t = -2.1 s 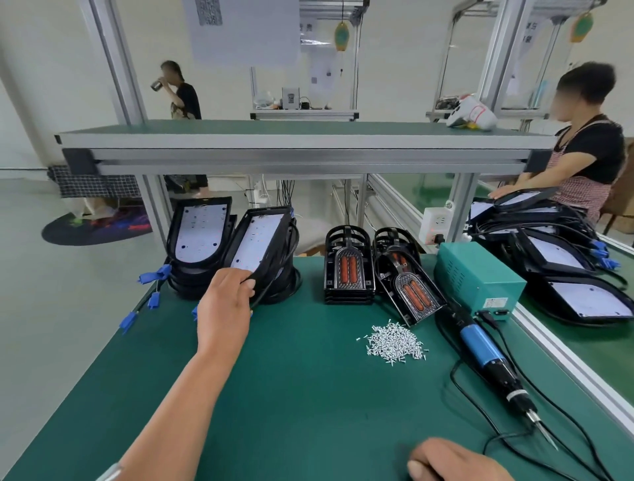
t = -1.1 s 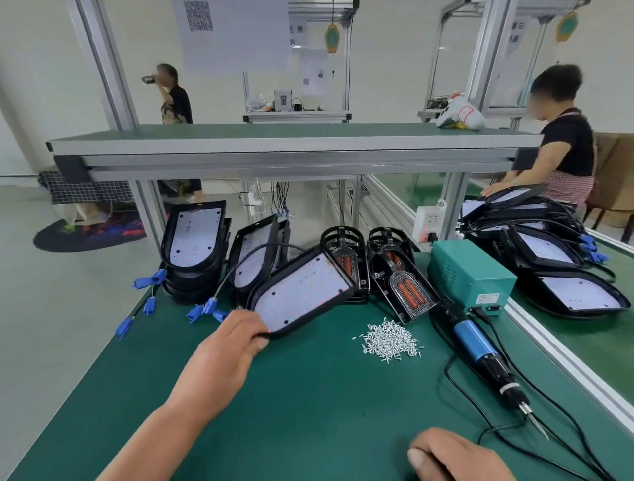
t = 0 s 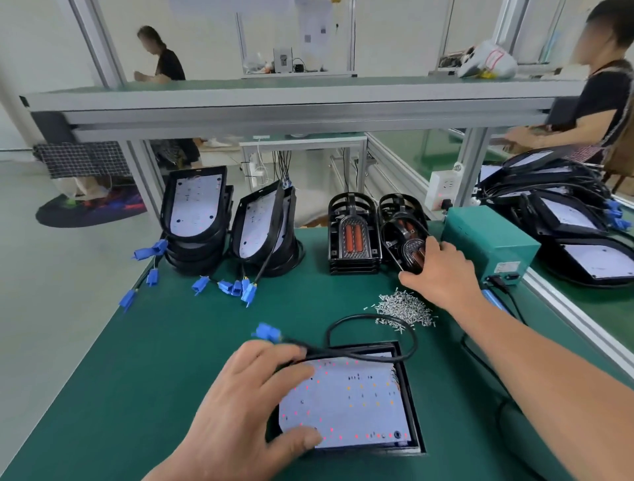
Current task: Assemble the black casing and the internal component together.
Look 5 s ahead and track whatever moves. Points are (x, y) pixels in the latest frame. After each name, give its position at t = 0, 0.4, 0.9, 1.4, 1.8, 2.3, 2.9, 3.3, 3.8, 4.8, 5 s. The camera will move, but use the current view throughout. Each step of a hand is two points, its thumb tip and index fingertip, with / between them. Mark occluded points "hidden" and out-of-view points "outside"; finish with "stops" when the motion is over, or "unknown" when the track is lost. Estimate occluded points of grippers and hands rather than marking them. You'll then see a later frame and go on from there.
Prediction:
black casing with white LED board and cable: (345, 400) (351, 392) (337, 395) (335, 383) (349, 402) (357, 389) (343, 398) (354, 396) (351, 392) (360, 399) (362, 401)
black frame insert with orange reflectors: (408, 246) (410, 277) (379, 407) (364, 451) (357, 384) (366, 367) (350, 373) (360, 382) (354, 379) (363, 390) (366, 393)
left hand: (320, 422)/(309, 366) (334, 409)/(318, 325) (293, 352)/(310, 322) (293, 349)/(301, 315) (312, 371)/(316, 327) (327, 406)/(321, 358) (334, 433)/(307, 327) (339, 470)/(307, 325) (319, 412)/(313, 350) (323, 403)/(324, 341) (322, 398)/(328, 343)
right hand: (399, 274)/(430, 252) (414, 318)/(426, 254) (406, 455)/(378, 353) (390, 477)/(364, 391) (383, 423)/(353, 337) (389, 383)/(364, 332) (376, 364)/(367, 321) (377, 302)/(370, 297) (354, 293)/(357, 298) (358, 348)/(353, 340) (363, 352)/(360, 347)

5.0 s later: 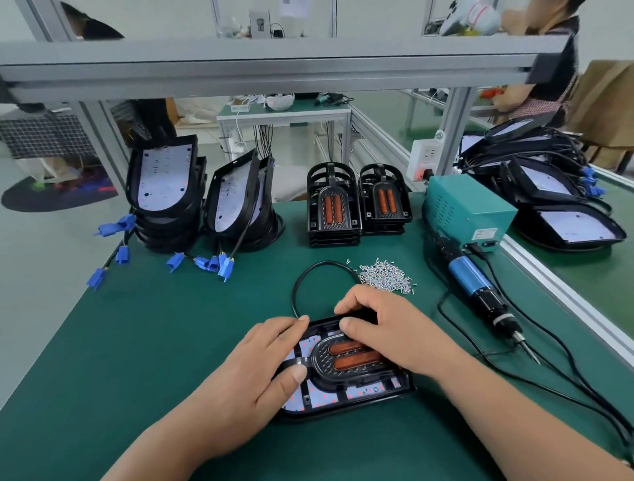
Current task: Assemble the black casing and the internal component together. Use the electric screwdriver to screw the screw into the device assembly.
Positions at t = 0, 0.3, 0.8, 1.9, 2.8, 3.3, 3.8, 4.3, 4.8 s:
blue and black electric screwdriver: (474, 281) (464, 273) (472, 279) (477, 269) (489, 255) (444, 214) (443, 234) (440, 233) (438, 238)
handful of small silver screws: hidden hidden hidden (397, 284) (332, 246) (300, 278) (306, 282) (319, 286) (326, 280)
left hand: (299, 364)/(306, 311) (301, 368)/(307, 315) (316, 335)/(317, 300) (395, 280)/(392, 278) (338, 242)/(334, 243) (308, 271)/(307, 271) (316, 276)/(320, 277) (326, 284)/(332, 278) (328, 285)/(332, 277)
right hand: (341, 319)/(338, 314) (445, 272)/(446, 263) (461, 294)/(488, 295) (469, 281)/(472, 289) (488, 252)/(465, 257) (432, 205)/(421, 214) (460, 206)/(431, 219) (451, 208)/(432, 215) (446, 208)/(433, 217)

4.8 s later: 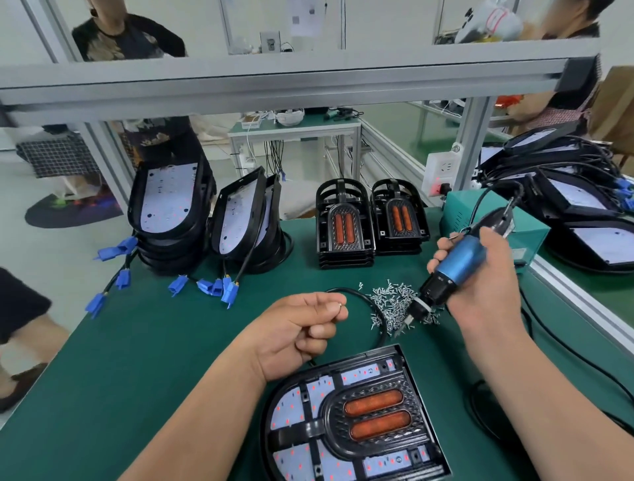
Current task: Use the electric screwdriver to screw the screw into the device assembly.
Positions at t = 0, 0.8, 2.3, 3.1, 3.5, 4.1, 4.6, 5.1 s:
black frame insert with orange reflectors: (362, 418) (362, 418) (362, 418) (361, 418) (365, 408) (368, 408) stops
blue and black electric screwdriver: (462, 262) (456, 260) (451, 260) (483, 250) (471, 252) (453, 257) (445, 262) (440, 266)
handful of small silver screws: (337, 309) (357, 319) hidden hidden hidden hidden hidden hidden
left hand: (339, 315)/(343, 306) (350, 324)/(357, 317) (351, 332)/(356, 323) (355, 356)/(359, 354) (357, 359)/(359, 364) (364, 359)/(364, 366) (361, 360)/(359, 370) (361, 359)/(360, 371)
right hand: (470, 228)/(454, 238) (461, 225)/(454, 231) (473, 220)/(449, 231) (509, 210)/(474, 220) (488, 210)/(454, 218) (459, 215)/(435, 228) (449, 219)/(424, 229) (435, 229)/(426, 241)

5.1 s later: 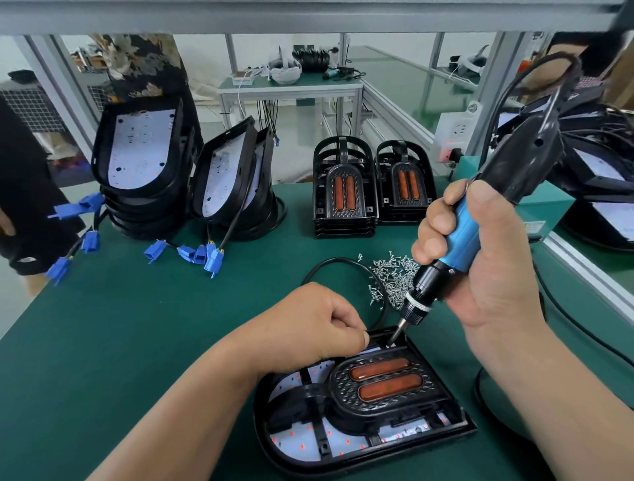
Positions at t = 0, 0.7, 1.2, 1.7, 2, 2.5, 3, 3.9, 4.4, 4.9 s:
black casing with white LED board and cable: (361, 402) (362, 415) (362, 415) (362, 415) (362, 415) (362, 415) (362, 415) (366, 420) (374, 408) (376, 408)
black frame insert with orange reflectors: (368, 387) (372, 415) (372, 415) (372, 415) (372, 415) (372, 415) (372, 415) (376, 414) (384, 397) (383, 396)
blue and black electric screwdriver: (466, 234) (488, 230) (480, 228) (467, 227) (469, 228) (465, 224) (456, 229) (453, 225) (408, 244) (396, 247)
left hand: (360, 338)/(360, 351) (337, 313)/(361, 306) (349, 275)/(354, 291) (350, 295)/(355, 289) (350, 300)/(359, 292) (356, 306)/(363, 298) (349, 306)/(355, 298) (305, 365)/(311, 362) (314, 352)/(319, 356) (312, 351)/(318, 355)
right hand: (465, 188)/(450, 203) (506, 185)/(476, 198) (498, 184)/(474, 198) (484, 185)/(465, 200) (486, 185)/(466, 198) (480, 182)/(460, 194) (484, 185)/(453, 203) (476, 170)/(440, 190) (414, 192)/(386, 207) (402, 200)/(374, 211)

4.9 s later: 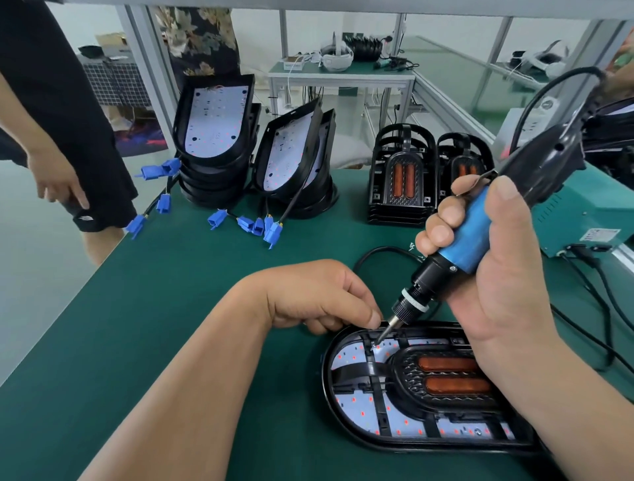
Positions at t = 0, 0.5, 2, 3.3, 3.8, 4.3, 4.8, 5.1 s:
black casing with white LED board and cable: (426, 388) (425, 386) (413, 398) stops
black frame insert with orange reflectors: (434, 378) (433, 376) (426, 400) stops
blue and black electric screwdriver: (474, 232) (467, 233) (538, 213) (541, 213) (542, 212) (535, 212) (527, 218) (535, 220)
left hand: (366, 326)/(372, 330) (368, 327)/(371, 331) (394, 283)/(412, 285) (402, 293)/(408, 286) (400, 290)/(405, 281) (401, 289)/(403, 279) (401, 289)/(403, 276) (402, 283)/(404, 274)
right hand: (488, 186)/(455, 194) (486, 187)/(441, 196) (570, 168)/(538, 179) (576, 167)/(545, 176) (575, 163)/(548, 173) (574, 165)/(546, 175) (568, 171)/(536, 183) (585, 173)/(541, 188)

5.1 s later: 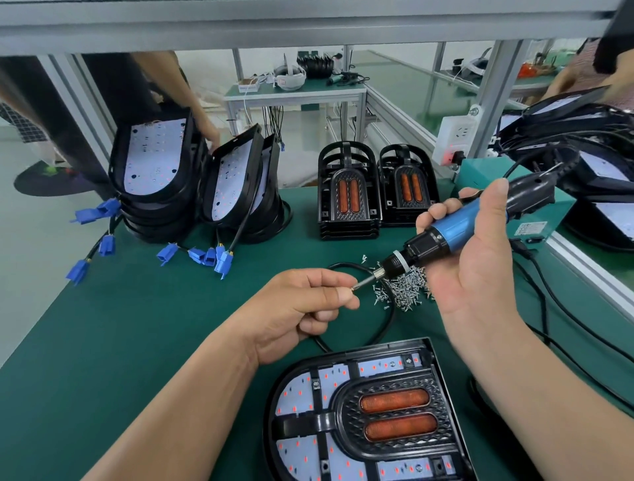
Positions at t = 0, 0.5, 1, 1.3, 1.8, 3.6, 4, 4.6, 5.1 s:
black frame insert with orange reflectors: (378, 417) (381, 415) (385, 401) (381, 415) hidden (382, 417) stops
blue and black electric screwdriver: (460, 226) (447, 244) (428, 271) (391, 316) hidden hidden (459, 234) (465, 232) (467, 231)
left hand: (348, 300)/(352, 290) (340, 358)/(348, 352) (343, 348)/(355, 348) (347, 353)/(346, 360) unknown

